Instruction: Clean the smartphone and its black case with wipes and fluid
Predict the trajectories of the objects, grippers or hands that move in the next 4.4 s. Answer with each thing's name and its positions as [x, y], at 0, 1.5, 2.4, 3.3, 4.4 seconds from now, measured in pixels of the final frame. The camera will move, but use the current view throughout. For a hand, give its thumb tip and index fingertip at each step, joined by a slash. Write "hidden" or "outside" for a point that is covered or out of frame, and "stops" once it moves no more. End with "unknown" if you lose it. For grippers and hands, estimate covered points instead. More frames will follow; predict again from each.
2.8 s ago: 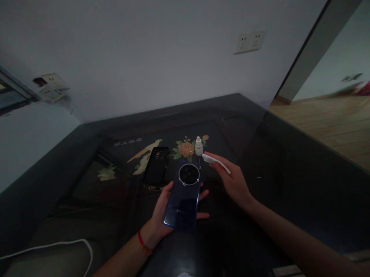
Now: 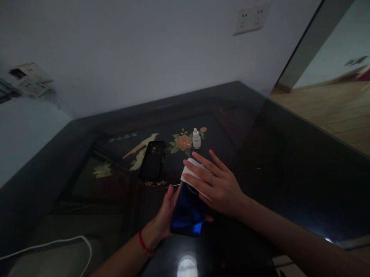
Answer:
dark blue smartphone: [190, 202] [191, 202] [180, 187] [178, 184] [183, 184]
white wipe: [193, 175] [211, 172] [193, 193] [185, 229] [180, 229]
left hand: [176, 184]/[197, 181] [172, 179]/[201, 179] [162, 174]/[186, 170] [158, 171]/[186, 165] [159, 170]/[187, 166]
right hand: [198, 186]/[184, 176] [213, 174]/[196, 165] [196, 197]/[183, 187] [186, 233]/[175, 231] [188, 232]/[171, 220]

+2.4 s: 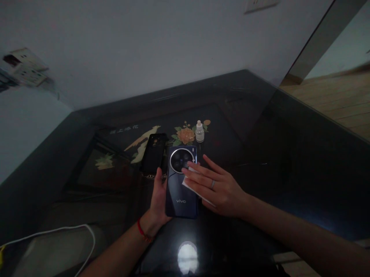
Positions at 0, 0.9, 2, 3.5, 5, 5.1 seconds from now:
white wipe: [195, 189] [187, 225] [182, 225] [184, 214] [188, 230] [194, 222]
left hand: [163, 167]/[188, 165] [159, 165]/[188, 159] [160, 164]/[189, 160] [165, 167]/[191, 166] [158, 164]/[183, 157] [159, 163]/[185, 158]
right hand: [198, 192]/[185, 182] [188, 229]/[177, 227] [190, 229]/[172, 216] [188, 225]/[171, 205] [189, 238]/[176, 224] [199, 222]/[183, 211]

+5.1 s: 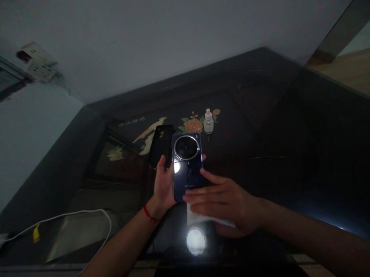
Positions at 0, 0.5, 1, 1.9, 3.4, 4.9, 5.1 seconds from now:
white wipe: [203, 217] [204, 177] [207, 202] [205, 201] [204, 182] [208, 172] [195, 183]
right hand: [210, 217]/[192, 204] [208, 183]/[194, 170] [211, 206]/[194, 193] [211, 198]/[193, 191] [211, 188]/[192, 180] [212, 176]/[196, 166] [204, 191]/[187, 181]

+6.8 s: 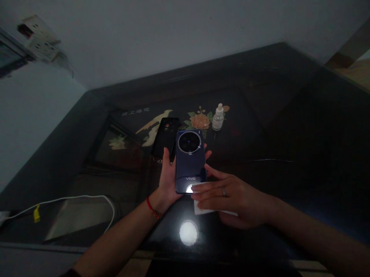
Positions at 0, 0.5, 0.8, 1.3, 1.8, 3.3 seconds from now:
dark blue smartphone: [190, 161] [192, 162] [194, 165] [193, 164] [202, 175] [203, 174]
white wipe: [209, 208] [238, 143] [236, 149] [194, 203] [251, 142] [269, 137]
left hand: [167, 147]/[194, 141] [168, 148]/[193, 140] [170, 149]/[198, 143] [172, 148]/[200, 145] [179, 153]/[205, 147] [176, 161]/[206, 149]
right hand: [216, 210]/[198, 211] [244, 144]/[230, 133] [237, 152]/[221, 139] [203, 209]/[187, 200] [253, 148]/[239, 126] [271, 143]/[251, 125]

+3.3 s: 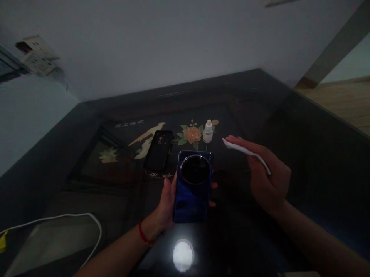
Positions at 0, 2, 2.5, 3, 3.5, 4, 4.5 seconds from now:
dark blue smartphone: [193, 187] [197, 193] [197, 193] [198, 197] [198, 197] [196, 195] [192, 205]
white wipe: [247, 152] [213, 175] [232, 177] [241, 184] [239, 189] [227, 187] [210, 175]
left hand: [168, 175]/[197, 162] [187, 209]/[197, 173] [180, 212]/[192, 174] [175, 214]/[200, 179] [179, 223]/[198, 180] [179, 214]/[197, 175] [186, 186]/[202, 169]
right hand: [249, 157]/[232, 143] [212, 188]/[205, 185] [223, 169]/[214, 171] [227, 177]/[215, 173] [225, 179]/[214, 176] [217, 179]/[210, 177] [210, 199]/[205, 194]

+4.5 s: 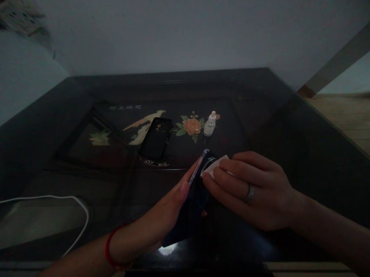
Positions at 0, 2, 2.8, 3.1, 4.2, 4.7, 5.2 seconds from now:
dark blue smartphone: [191, 196] [174, 191] [188, 182] [187, 176] [188, 191] [189, 184] [190, 178]
white wipe: [214, 166] [231, 161] [231, 154] [225, 163] [265, 127] [225, 180] [237, 145]
left hand: [187, 176]/[203, 161] [173, 139]/[208, 150] [197, 160]/[182, 127] [202, 170]/[183, 123] [171, 140]/[224, 171] unknown
right hand: [215, 191]/[206, 186] [222, 156]/[209, 156] [208, 154]/[203, 159] [214, 156]/[202, 160] [236, 126]/[228, 128] [218, 168]/[199, 169] [235, 140]/[215, 140]

